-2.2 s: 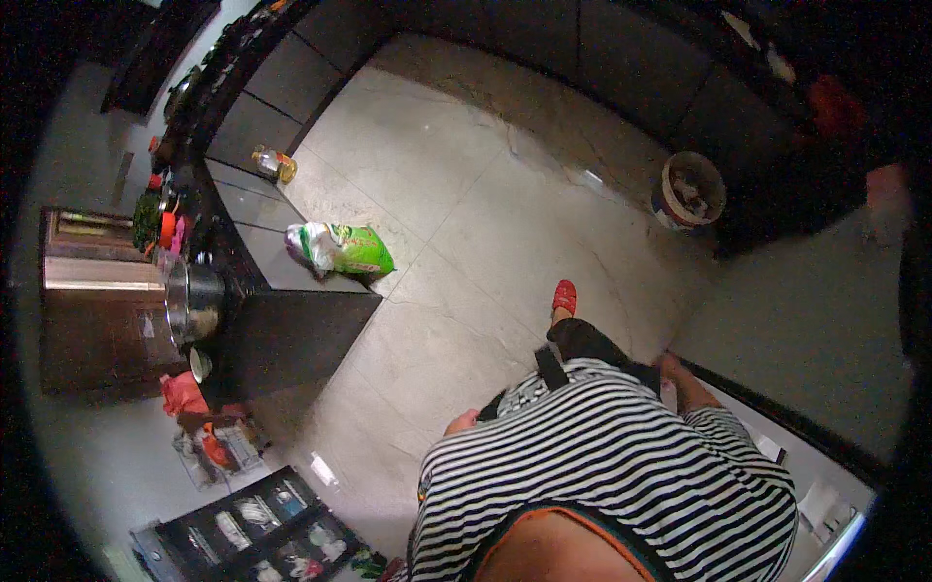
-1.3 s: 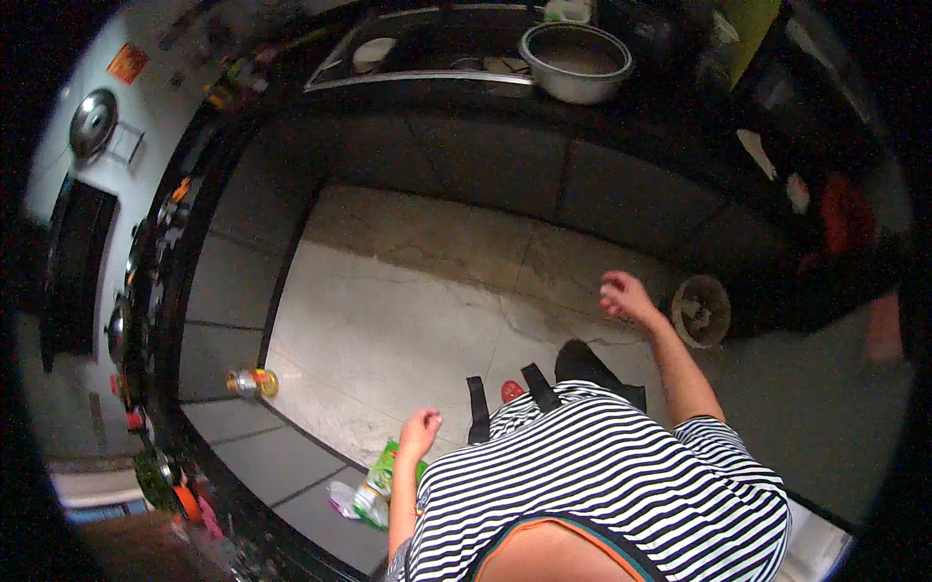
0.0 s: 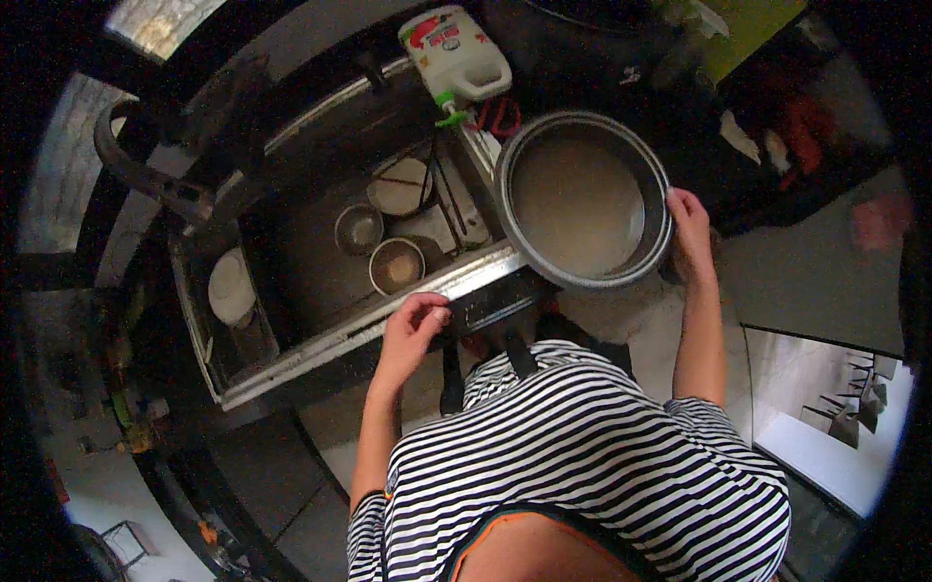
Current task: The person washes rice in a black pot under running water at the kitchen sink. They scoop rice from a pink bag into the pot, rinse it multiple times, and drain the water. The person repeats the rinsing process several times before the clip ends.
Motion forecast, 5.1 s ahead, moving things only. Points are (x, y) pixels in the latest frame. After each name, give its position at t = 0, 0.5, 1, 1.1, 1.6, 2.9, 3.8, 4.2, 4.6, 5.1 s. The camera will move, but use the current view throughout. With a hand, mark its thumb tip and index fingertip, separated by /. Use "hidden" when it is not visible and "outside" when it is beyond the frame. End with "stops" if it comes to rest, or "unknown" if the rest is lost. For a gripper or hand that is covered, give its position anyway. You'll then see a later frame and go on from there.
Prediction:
large metal basin: (584, 199) (579, 214) (551, 223) (532, 241) (433, 485) outside outside outside outside hidden
left hand: (442, 312)/(444, 301) (507, 247)/(512, 247) (477, 284)/(489, 286) (462, 314)/(476, 312) (430, 564)/(445, 560) outside outside outside outside outside
right hand: (671, 190)/(666, 192) (655, 161)/(644, 172) (627, 142)/(616, 150) (602, 143)/(591, 153) (400, 400)/(404, 398) outside outside outside outside outside

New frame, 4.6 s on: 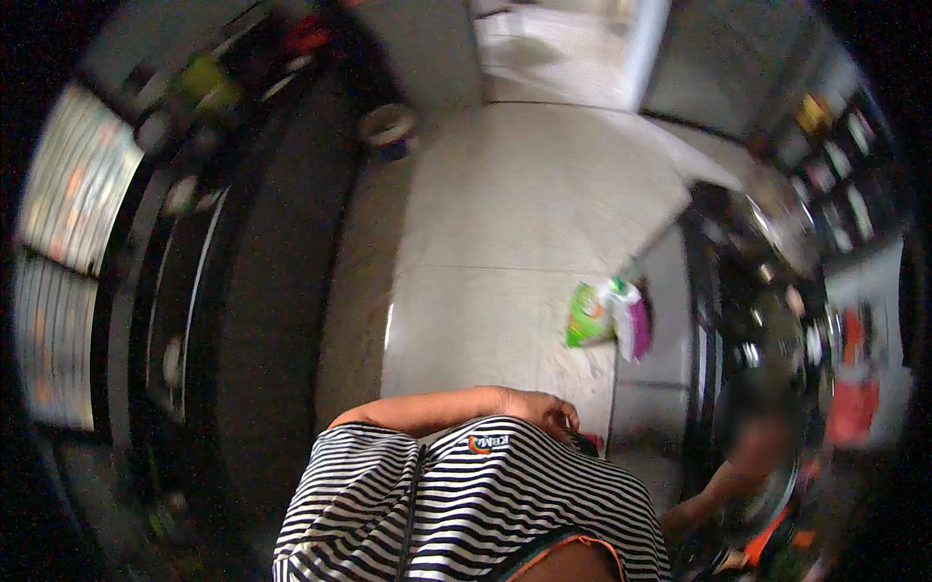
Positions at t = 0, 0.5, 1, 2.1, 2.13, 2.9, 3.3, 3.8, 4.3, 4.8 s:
black rice cooker inner pot: hidden hidden (183, 138) (183, 138) (183, 138) (194, 138) (185, 127) (162, 143) (160, 228) (162, 260)
white rice paddle: hidden hidden hidden (200, 148) (200, 148) (200, 148) (190, 137) (176, 155) (180, 234) (182, 267)
left hand: (567, 438)/(574, 432) (383, 362)/(385, 364) (292, 250)/(293, 258) (188, 191)/(191, 192) (187, 189)/(189, 190) (187, 164)/(184, 174) (178, 148)/(178, 151) (169, 176)/(163, 179) (173, 252)/(171, 256) (177, 280)/(174, 284)
right hand: (767, 426)/(779, 417) (443, 191)/(439, 178) (350, 125)/(348, 122) (216, 131)/(217, 129) (216, 129)/(217, 127) (212, 123)/(209, 119) (205, 111)/(203, 109) (188, 128)/(185, 124) (164, 210)/(161, 207) (167, 242)/(166, 244)

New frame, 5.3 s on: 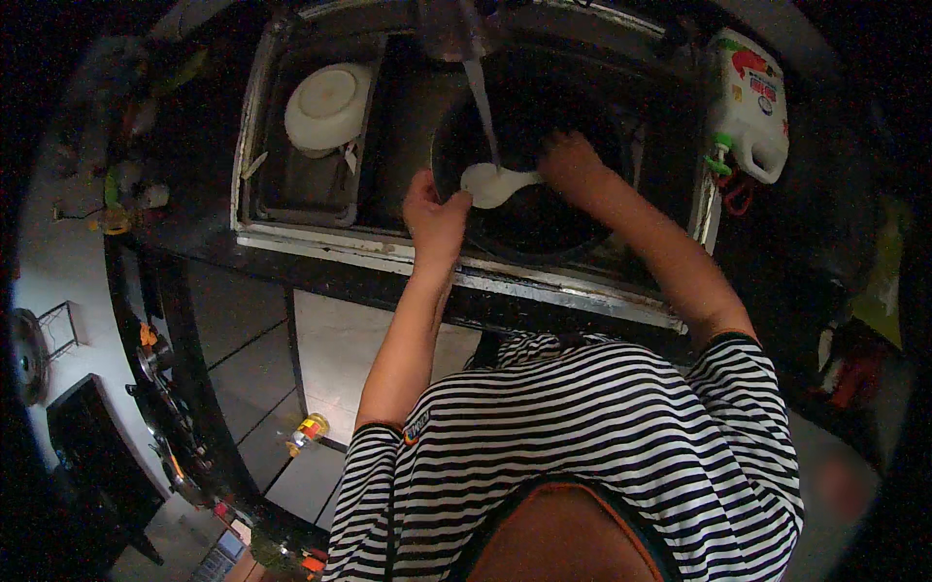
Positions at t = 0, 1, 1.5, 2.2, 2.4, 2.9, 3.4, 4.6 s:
black rice cooker inner pot: (527, 167) (521, 173) (499, 156) (500, 158) (501, 157) (503, 160) (510, 159) (499, 154)
white rice paddle: (510, 182) (545, 195) (500, 213) (489, 216) (516, 138) (517, 95) (515, 143) (484, 196)
left hand: (464, 193)/(455, 175) (450, 195)/(441, 182) (429, 194)/(413, 190) (430, 197)/(413, 191) (436, 197)/(420, 189) (431, 192)/(418, 183) (437, 194)/(423, 182) (429, 195)/(409, 190)
right hand: (558, 171)/(553, 164) (579, 196)/(573, 186) (556, 213)/(554, 207) (539, 226)/(539, 219) (555, 169)/(549, 148) (572, 124)/(550, 97) (558, 155)/(539, 138) (525, 218)/(524, 208)

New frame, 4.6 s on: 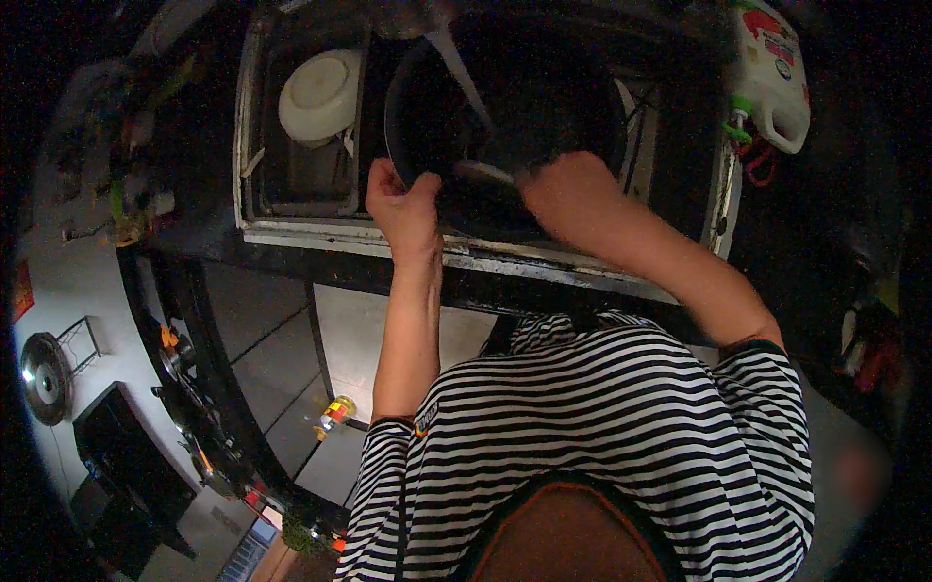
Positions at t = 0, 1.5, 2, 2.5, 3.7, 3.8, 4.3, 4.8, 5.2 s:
black rice cooker inner pot: (504, 128) (410, 137) (268, 150) (198, 168) (503, 139) (503, 135) (475, 130) (462, 133) (452, 134)
white rice paddle: (494, 173) (517, 153) (556, 150) (556, 148) (523, 153) (484, 185) (512, 22) (498, 73) (490, 105)
left hand: (433, 176)/(411, 172) (360, 178)/(340, 178) (239, 233)/(231, 240) (193, 258)/(194, 280) (429, 180)/(408, 177) (431, 177)/(410, 174) (414, 179)/(393, 179) (390, 184)/(370, 188) (381, 174)/(362, 178)
right hand: (539, 196)/(537, 184) (584, 186)/(568, 163) (619, 181)/(611, 165) (613, 178)/(601, 159) (549, 167)/(535, 154) (534, 187)/(519, 175) (587, 55)/(559, 32) outside (535, 147)/(520, 125)

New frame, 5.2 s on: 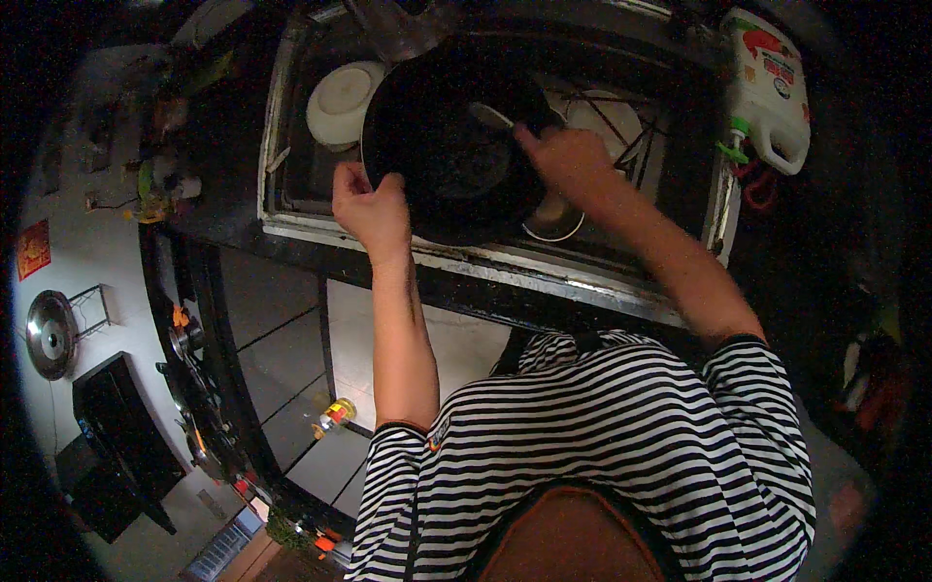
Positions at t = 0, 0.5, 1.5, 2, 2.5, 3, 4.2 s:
black rice cooker inner pot: (460, 143) (472, 150) (552, 194) (581, 212) (577, 187) (653, 213) (378, 545)
white rice paddle: (498, 118) (478, 124) hidden hidden (734, 226) (774, 261) (774, 261)
left hand: (393, 173)/(375, 175) (394, 190)/(377, 194) (527, 309)/(530, 330) (529, 328)/(528, 347) (475, 245)/(465, 265) (590, 317)/(589, 335) (388, 548)/(391, 555)
right hand: (540, 162)/(527, 140) (519, 167)/(498, 144) (612, 159)/(619, 121) (631, 172)/(635, 142) (755, 287)/(756, 260) (720, 247)/(744, 215) (438, 500)/(456, 497)

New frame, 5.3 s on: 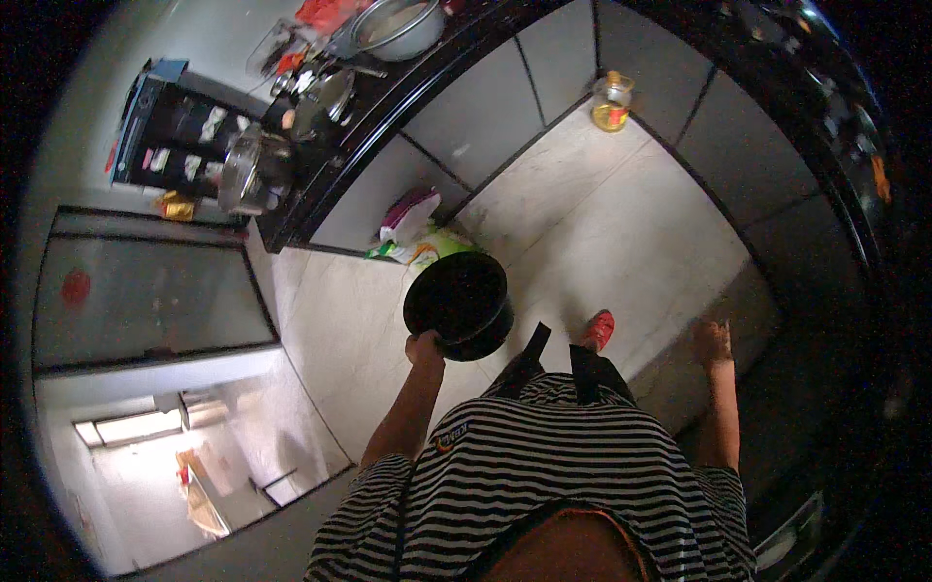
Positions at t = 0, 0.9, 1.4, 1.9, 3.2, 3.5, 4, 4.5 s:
black rice cooker inner pot: (459, 306) (443, 219) (452, 310) (465, 303) (511, 299) (528, 273) (486, 260) (444, 196)
grey cabinet door: (475, 116) (475, 116) (469, 118) (510, 115) (561, 74) stops
pink rice bag: hidden hidden hidden (457, 102) hidden hidden (500, 112) (532, 149)
left hand: (434, 333)/(427, 326) (420, 257)/(416, 254) (452, 343)/(446, 347) (467, 340)/(459, 342) (494, 328)/(483, 333) (532, 297)/(517, 313) (481, 294)/(472, 298) (430, 236)/(418, 234)
right hand: (681, 325)/(685, 306) (503, 110)/(506, 89) (425, 113)/(423, 110) (498, 134)/(498, 138) (517, 99)/(510, 93) (511, 97)/(507, 92) (520, 99)/(522, 99) (603, 163)/(596, 162)

